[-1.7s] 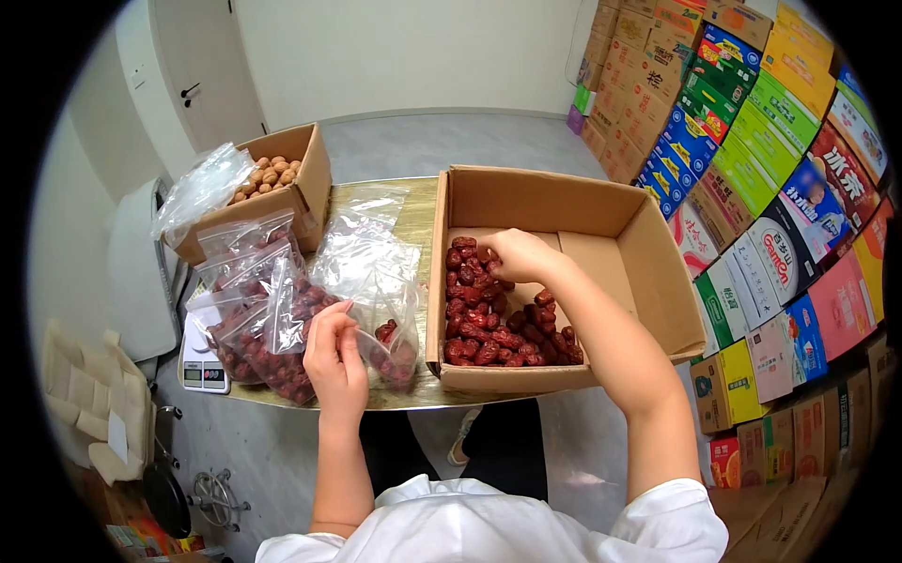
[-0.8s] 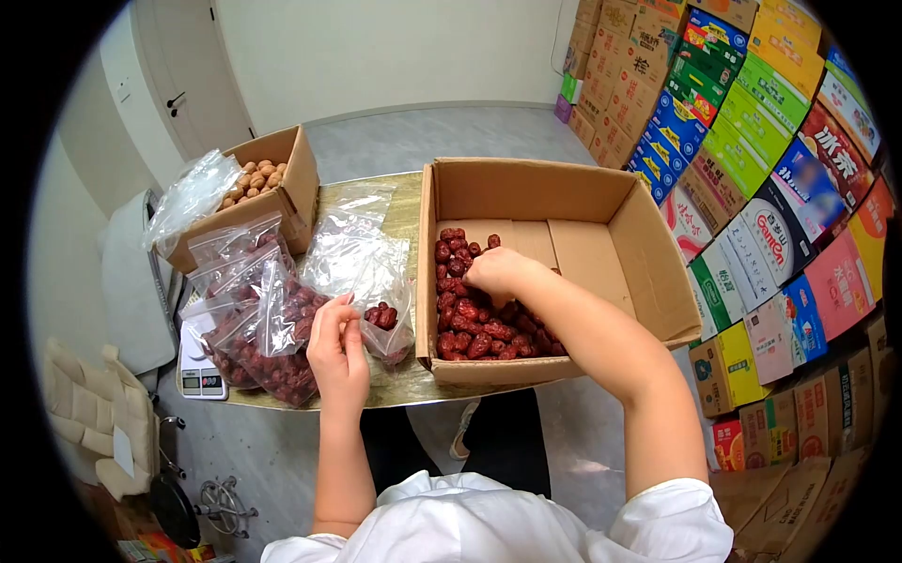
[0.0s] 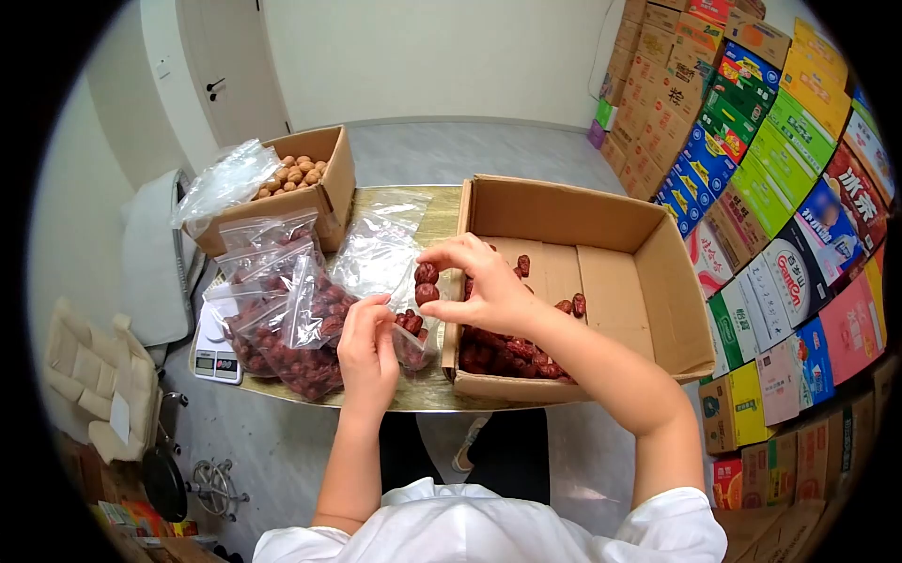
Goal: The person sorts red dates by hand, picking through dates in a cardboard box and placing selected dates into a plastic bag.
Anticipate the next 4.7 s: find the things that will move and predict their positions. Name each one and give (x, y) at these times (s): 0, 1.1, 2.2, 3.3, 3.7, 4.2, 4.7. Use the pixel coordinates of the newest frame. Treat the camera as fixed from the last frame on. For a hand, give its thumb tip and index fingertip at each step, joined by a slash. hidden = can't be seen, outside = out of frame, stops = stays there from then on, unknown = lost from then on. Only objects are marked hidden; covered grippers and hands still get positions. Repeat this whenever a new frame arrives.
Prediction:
clear zip bag of red dates: (411, 335) (417, 333) (418, 333) (413, 339) (414, 360) (413, 359) (417, 341)
handful of red dates: hidden hidden hidden hidden hidden (512, 275) (502, 247)
right hand: (426, 313)/(424, 263) (523, 285)/(510, 263) (510, 264)/(506, 237) (521, 247)/(520, 234) (515, 281)/(497, 259) (526, 287)/(502, 264) (508, 256)/(492, 240)

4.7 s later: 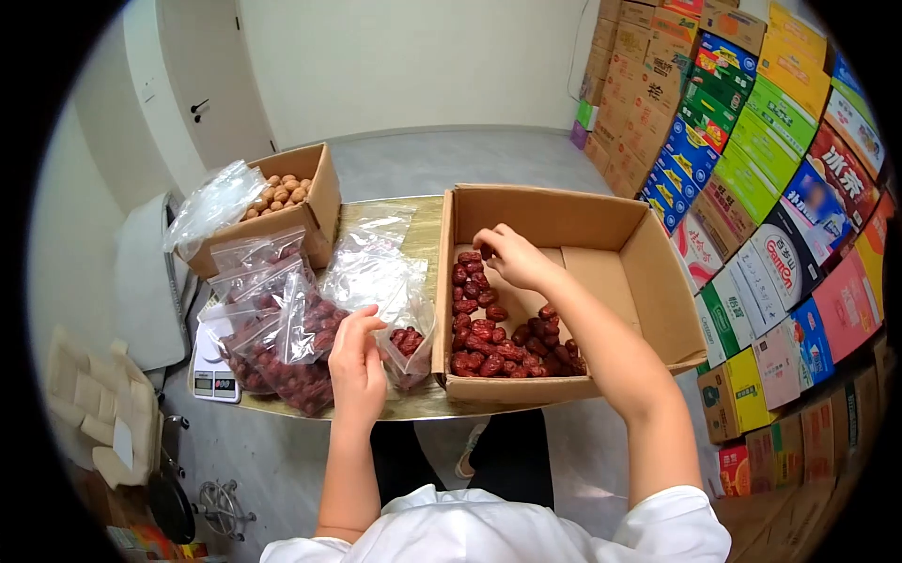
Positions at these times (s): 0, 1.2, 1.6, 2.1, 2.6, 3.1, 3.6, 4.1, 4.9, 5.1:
handful of red dates: (486, 253) (485, 281) (484, 300) (487, 303) (480, 267) (406, 320) hidden hidden hidden hidden
handful of red dates: hidden hidden hidden hidden hidden hidden hidden (470, 330) (470, 334) (467, 271)
left hand: (368, 339)/(378, 329) (406, 380)/(429, 359) (406, 378)/(403, 362) (403, 371)/(407, 363) stops
right hand: (492, 262)/(476, 247) (489, 293)/(478, 274) (498, 319)/(476, 281) (498, 318)/(488, 293) (479, 284)/(483, 257) (422, 336)/(405, 289) (458, 289)/(463, 276) (478, 354)/(456, 312) (491, 356)/(474, 341) (469, 287)/(469, 265)

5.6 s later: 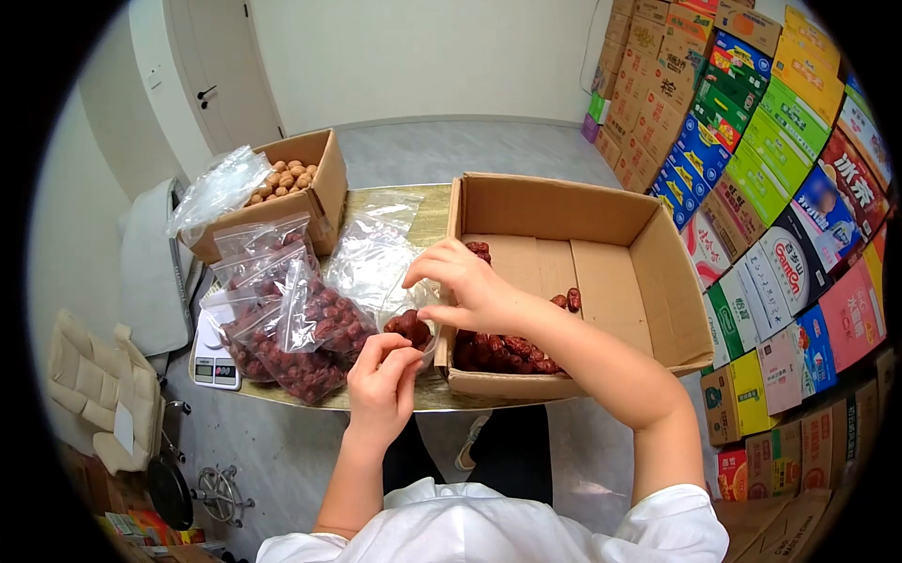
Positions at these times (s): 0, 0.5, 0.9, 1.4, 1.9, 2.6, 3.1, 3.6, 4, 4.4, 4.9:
handful of red dates: hidden hidden (495, 338) (494, 343) (494, 292) (416, 321) hidden hidden hidden hidden hidden
handful of red dates: hidden hidden hidden hidden hidden hidden hidden (472, 324) (474, 324) (478, 321) (480, 257)
right hand: (423, 316)/(412, 287) (493, 315)/(482, 288) (516, 362)/(501, 333) (506, 365)/(496, 349) (510, 307)/(494, 289) (443, 311)/(427, 283) (489, 309)/(479, 291) (484, 333)/(458, 323) (485, 333)/(457, 320) (487, 333)/(466, 311) (492, 265)/(481, 247)

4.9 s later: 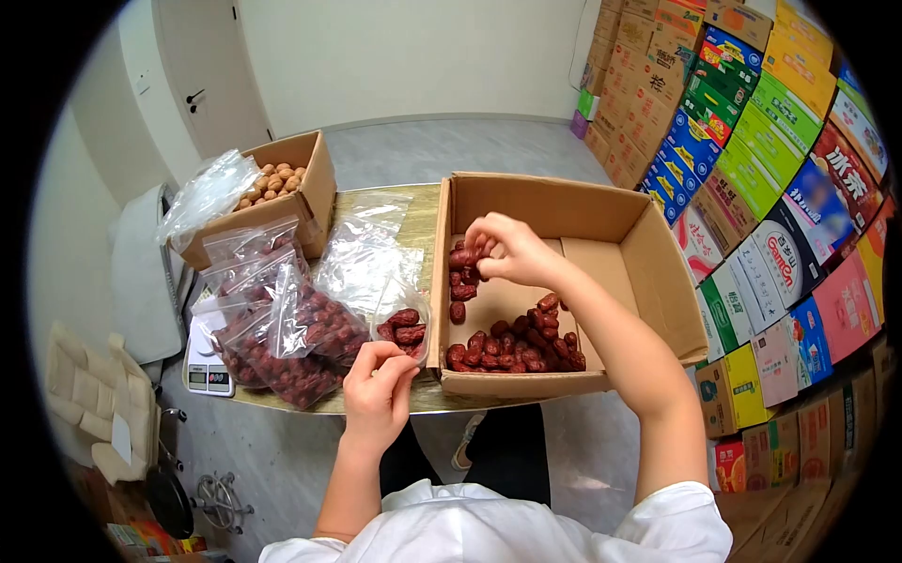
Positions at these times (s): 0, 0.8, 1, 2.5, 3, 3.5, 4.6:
clear zip bag of red dates: (403, 329) (400, 336) (402, 334) hidden hidden (401, 333) (387, 341)
handful of red dates: (471, 258) (401, 330) hidden hidden hidden hidden hidden
handful of red dates: hidden hidden hidden (472, 345) (474, 345) (489, 242) hidden
right hand: (483, 265)/(472, 247) (439, 321)/(401, 308) (448, 276)/(430, 265) (478, 366)/(470, 348) (486, 367)/(474, 350) (485, 257)/(483, 240) (457, 294)/(457, 278)

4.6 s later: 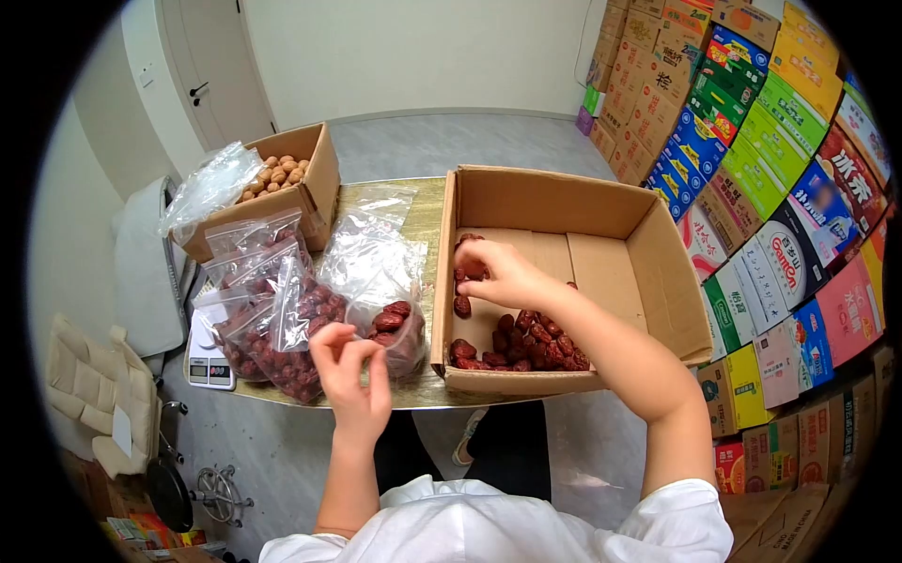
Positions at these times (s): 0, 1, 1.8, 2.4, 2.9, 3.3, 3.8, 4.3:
handful of red dates: hidden (487, 335) (482, 332) (483, 298) (478, 311) (477, 304) (389, 293) hidden
right hand: (461, 289)/(462, 272) (504, 356)/(483, 338) (505, 341)/(476, 328) (496, 323)/(482, 303) (487, 329)/(472, 308) (484, 322)/(474, 302) (407, 307)/(386, 288) (406, 288)/(394, 266)

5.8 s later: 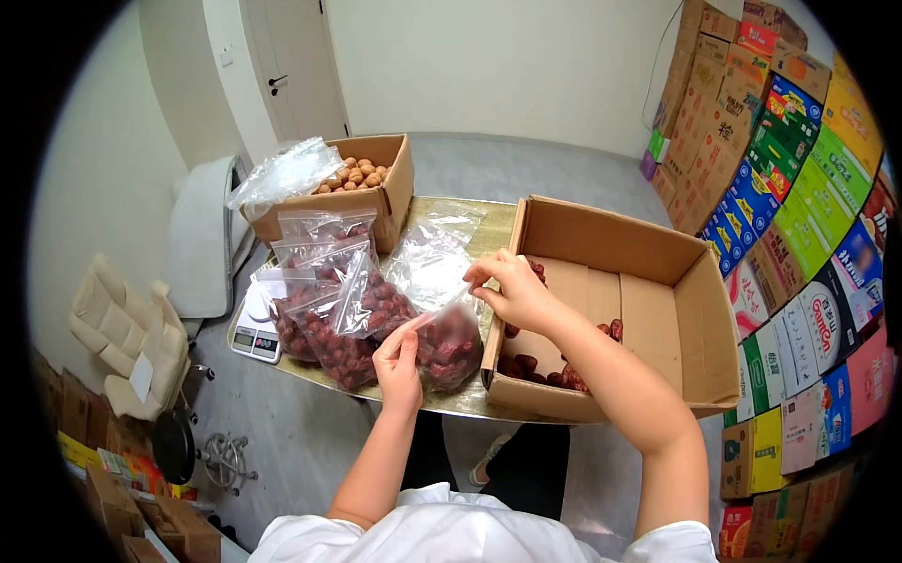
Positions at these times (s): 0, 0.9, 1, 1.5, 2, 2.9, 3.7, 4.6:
clear zip bag of red dates: (445, 343) (440, 352) (441, 352) (451, 355) (453, 356) (447, 351) (444, 348) (435, 255)
left hand: (411, 328)/(425, 317) (394, 320)/(416, 317) (394, 320)/(416, 317) (441, 318)/(426, 269) (457, 302)/(462, 257) (413, 325)/(418, 278) (383, 341)/(385, 297) (386, 228)/(406, 226)
right hand: (477, 294)/(469, 283) (468, 299)/(470, 298) (469, 299)/(471, 298) (469, 301)/(472, 298) (471, 300)/(474, 296) (475, 294)/(478, 290) (479, 291)/(483, 287) (511, 229)/(519, 219)

